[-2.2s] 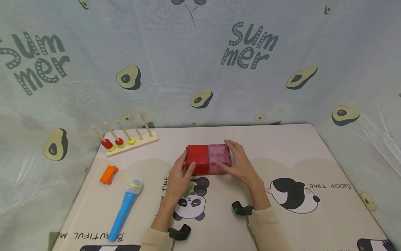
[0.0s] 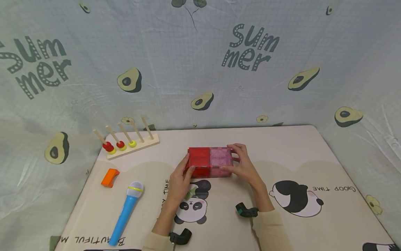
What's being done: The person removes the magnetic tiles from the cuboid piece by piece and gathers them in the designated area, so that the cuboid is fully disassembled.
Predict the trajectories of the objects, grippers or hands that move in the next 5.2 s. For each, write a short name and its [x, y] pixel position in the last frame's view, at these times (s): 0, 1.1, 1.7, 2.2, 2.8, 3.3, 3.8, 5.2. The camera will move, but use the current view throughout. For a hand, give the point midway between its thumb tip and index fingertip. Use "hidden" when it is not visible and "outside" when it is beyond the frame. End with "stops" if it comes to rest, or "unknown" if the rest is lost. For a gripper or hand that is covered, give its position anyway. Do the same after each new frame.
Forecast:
pink square magnetic tile: [221, 156] [221, 154] [230, 145] [243, 139] [248, 142] stops
right hand: [222, 156] [221, 154] [232, 144] [247, 138] [252, 141] [251, 143] [250, 145] [239, 145]

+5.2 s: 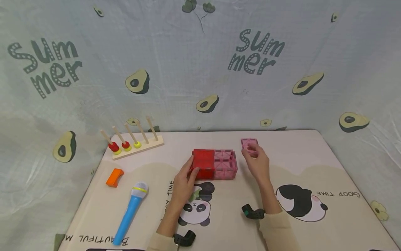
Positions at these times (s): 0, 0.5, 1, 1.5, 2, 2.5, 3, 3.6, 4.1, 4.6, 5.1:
pink square magnetic tile: [235, 163] [235, 163] [235, 163] [235, 163] [235, 163] [237, 163] [240, 165] [240, 164] [248, 156] [268, 145] [274, 145]
right hand: [243, 147] [233, 151] [231, 155] [231, 155] [233, 155] [237, 156] [242, 158] [242, 161] [252, 152] [273, 143] [279, 143]

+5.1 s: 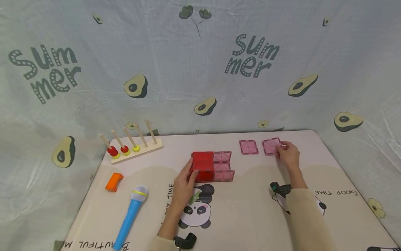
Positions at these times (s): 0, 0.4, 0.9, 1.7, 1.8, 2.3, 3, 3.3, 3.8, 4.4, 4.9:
right hand: [276, 144] [274, 146] [273, 148] [267, 142] [263, 143] [249, 151] [230, 168] [226, 175] [226, 176] [227, 180] [232, 176]

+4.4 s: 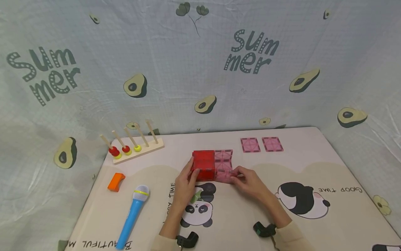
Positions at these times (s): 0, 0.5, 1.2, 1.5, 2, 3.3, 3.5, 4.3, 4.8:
pink square magnetic tile: [225, 177] [229, 176] [243, 160] [259, 154] [285, 141] [294, 143] stops
right hand: [228, 178] [233, 175] [247, 164] [263, 152] [288, 141] [298, 146] [297, 146] [288, 133] [268, 136]

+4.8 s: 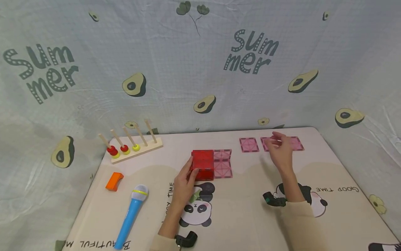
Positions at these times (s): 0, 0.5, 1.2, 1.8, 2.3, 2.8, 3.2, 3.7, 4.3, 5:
pink square magnetic tile: [222, 154] [222, 154] [222, 155] [222, 154] [222, 151] [227, 147] [235, 150] [249, 160] [254, 164] [254, 165]
right hand: [267, 136] [245, 144] [226, 155] [226, 153] [226, 154] [229, 152] [238, 152] [253, 158] [258, 163] [258, 167]

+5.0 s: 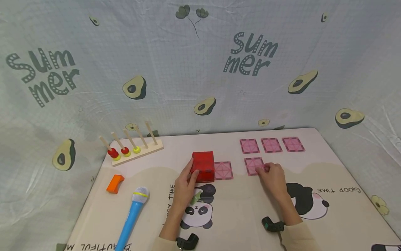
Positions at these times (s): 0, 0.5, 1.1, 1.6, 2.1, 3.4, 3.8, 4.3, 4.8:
pink square magnetic tile: [223, 171] [223, 171] [223, 171] [223, 171] [223, 171] [232, 162] [246, 160] [268, 157] [279, 161]
right hand: [259, 168] [252, 159] [228, 156] [221, 165] [221, 169] [229, 161] [249, 157] [270, 155] [282, 157]

